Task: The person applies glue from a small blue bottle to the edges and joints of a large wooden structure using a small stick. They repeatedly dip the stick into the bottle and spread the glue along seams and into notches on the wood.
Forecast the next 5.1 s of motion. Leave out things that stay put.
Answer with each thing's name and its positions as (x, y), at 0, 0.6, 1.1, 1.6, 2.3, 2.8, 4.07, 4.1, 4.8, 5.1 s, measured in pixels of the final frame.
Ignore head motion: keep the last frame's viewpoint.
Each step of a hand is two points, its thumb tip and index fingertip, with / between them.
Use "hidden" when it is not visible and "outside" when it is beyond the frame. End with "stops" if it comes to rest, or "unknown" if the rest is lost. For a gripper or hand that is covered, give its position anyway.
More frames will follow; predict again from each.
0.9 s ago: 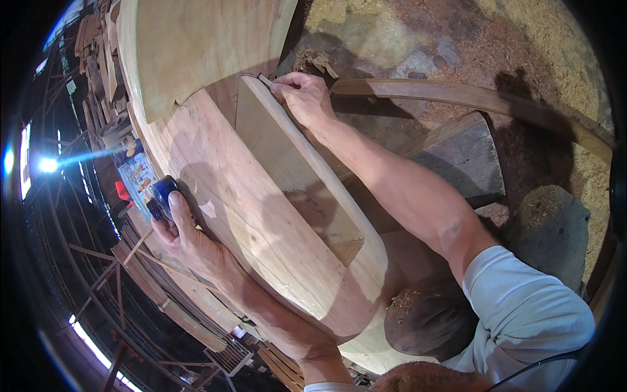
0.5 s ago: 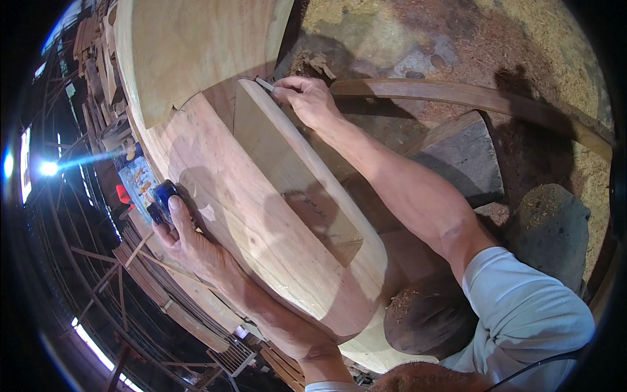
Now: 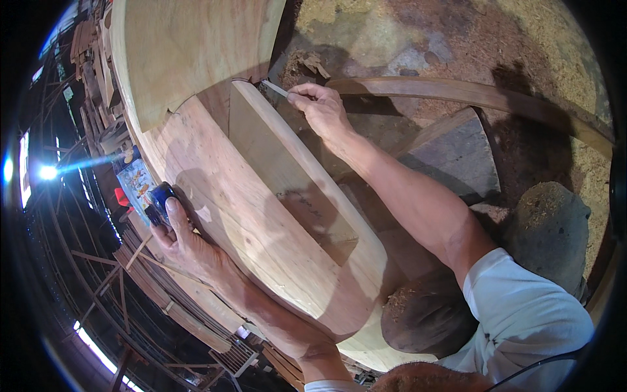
small flat glue stick: (276, 89) (264, 93) (267, 94) (269, 94) (262, 89) (266, 93) (264, 96) (264, 96) (269, 95) (274, 89)
right hand: (286, 99)/(284, 97) (276, 101)/(276, 101) (279, 103)/(279, 101) (280, 103)/(281, 101) (266, 94)/(265, 93) (272, 101)/(270, 99) (268, 100)/(265, 98) (268, 101)/(266, 98) (278, 101)/(276, 99) (282, 99)/(282, 97)

